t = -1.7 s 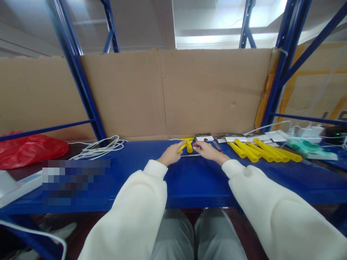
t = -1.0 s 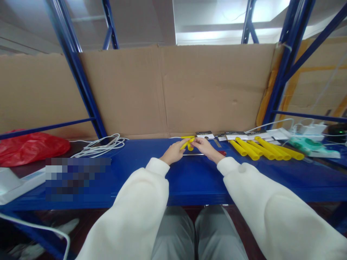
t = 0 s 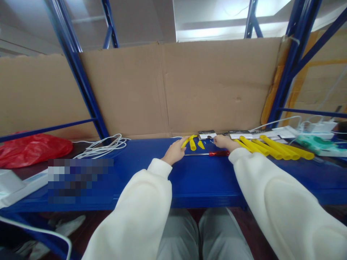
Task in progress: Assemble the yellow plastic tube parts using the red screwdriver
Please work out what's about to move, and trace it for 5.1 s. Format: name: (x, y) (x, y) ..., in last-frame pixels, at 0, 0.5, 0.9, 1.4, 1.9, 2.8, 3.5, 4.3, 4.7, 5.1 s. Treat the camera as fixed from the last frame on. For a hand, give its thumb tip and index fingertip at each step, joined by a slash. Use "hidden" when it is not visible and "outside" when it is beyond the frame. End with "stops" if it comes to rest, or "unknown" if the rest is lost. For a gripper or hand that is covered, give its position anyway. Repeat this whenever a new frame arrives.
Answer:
yellow plastic scraper handle: (186, 142) (188, 144) (188, 144) (190, 147) (193, 147) (200, 151) (194, 148) (192, 148) (171, 132) (172, 145)
left hand: (184, 148)/(190, 137) (186, 149)/(191, 138) (186, 150)/(193, 139) (187, 152)/(194, 142) (201, 140)/(201, 131) (204, 144)/(208, 144) (198, 140)/(201, 138) (195, 140)/(198, 136) (173, 138)/(175, 127) (176, 147)/(181, 138)
right hand: (215, 142)/(214, 144) (218, 141)/(213, 143) (216, 144)/(211, 145) (211, 141)/(205, 140) (214, 134)/(209, 134) (214, 141)/(210, 139) (213, 143)/(207, 142) (211, 144)/(207, 145) (204, 145)/(206, 146) (205, 146)/(206, 145)

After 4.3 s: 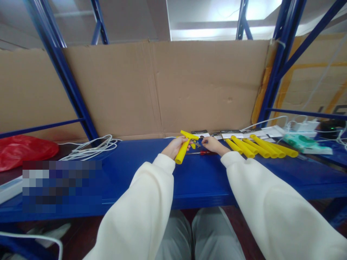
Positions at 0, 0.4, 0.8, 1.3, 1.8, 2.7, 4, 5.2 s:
yellow plastic scraper handle: (184, 148) (163, 133) (164, 145) (166, 146) stops
metal scraper blade: hidden hidden (196, 142) (194, 142) (196, 134) (214, 142) stops
left hand: (187, 140)/(190, 136) (165, 138)/(167, 127) (168, 147)/(173, 138) stops
right hand: (204, 144)/(200, 145) (197, 145)/(199, 146) (198, 146)/(199, 145) (199, 146)/(199, 145) (199, 139)/(203, 141) (218, 140)/(220, 139) unknown

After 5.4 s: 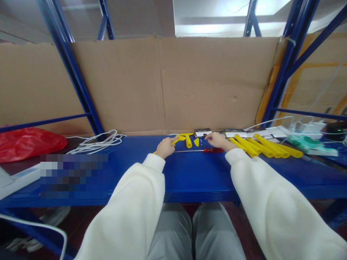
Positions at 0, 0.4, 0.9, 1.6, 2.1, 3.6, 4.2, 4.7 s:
left hand: (173, 145)/(178, 137) (173, 145)/(178, 137) (178, 146)/(184, 140) (180, 147)/(191, 141) (182, 146)/(189, 139) (178, 144)/(183, 136) stops
right hand: (209, 140)/(204, 140) (207, 146)/(200, 146) (204, 144)/(200, 143) (198, 139)/(187, 137) (200, 136)/(193, 135) (195, 142)/(195, 146) (195, 142)/(191, 141) (192, 144)/(193, 144)

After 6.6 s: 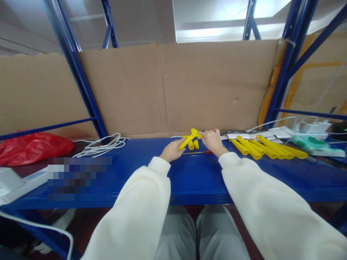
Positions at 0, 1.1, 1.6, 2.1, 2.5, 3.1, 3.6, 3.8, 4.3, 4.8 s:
yellow scraper with blade: (239, 147) (239, 147) (239, 147) (239, 147) (238, 146) (237, 146) (236, 147) (236, 144) (240, 142) (239, 135)
right hand: (203, 136)/(198, 132) (209, 135)/(206, 135) (209, 135)/(206, 136) (210, 137)/(206, 138) (230, 137)/(231, 134) (236, 140)/(239, 139) (231, 140)/(235, 139) (233, 140)/(235, 139) (237, 140)/(239, 138) (235, 135)/(236, 131)

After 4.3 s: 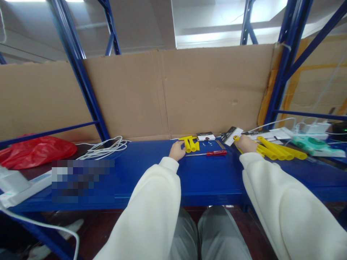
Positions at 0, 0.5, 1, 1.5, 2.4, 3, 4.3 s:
yellow scraper with blade: (240, 144) (238, 136) (217, 134) (206, 135) (197, 139) (193, 135) (187, 135)
black and white card sleeve: (232, 136) (229, 131) (207, 130) (197, 131) (191, 129) (183, 126) (193, 130)
left hand: (184, 148)/(186, 141) (184, 147)/(187, 141) (194, 149)/(197, 141) (198, 142)/(198, 142) (192, 133)/(195, 132) (187, 132)/(189, 129) (193, 134)/(194, 133)
right hand: (237, 141)/(239, 140) (235, 137)/(236, 133) (214, 134)/(213, 128) (204, 137)/(203, 129) (197, 141)/(197, 126) (197, 141)/(200, 127) (200, 133)/(204, 123)

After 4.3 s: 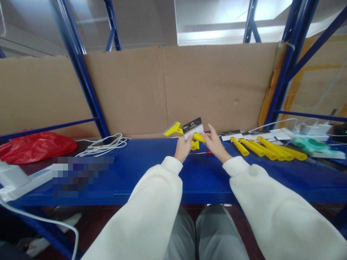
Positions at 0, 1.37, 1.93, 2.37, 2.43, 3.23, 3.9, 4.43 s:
yellow scraper with blade: (187, 134) (181, 134) (179, 134) (176, 134) (176, 134) (170, 134) (177, 134) (179, 135)
black and white card sleeve: (193, 129) (194, 135) (194, 134) (197, 138) (200, 136) (207, 138) (207, 136) (207, 135)
left hand: (194, 132)/(194, 132) (177, 128)/(188, 134) (183, 133)/(185, 132) unknown
right hand: (200, 132)/(204, 122) (199, 138)/(198, 137) (200, 136)/(199, 136) (203, 132)/(203, 135) (205, 130)/(205, 134) (214, 134)/(217, 129) (211, 135)/(213, 131) (211, 131)/(213, 128)

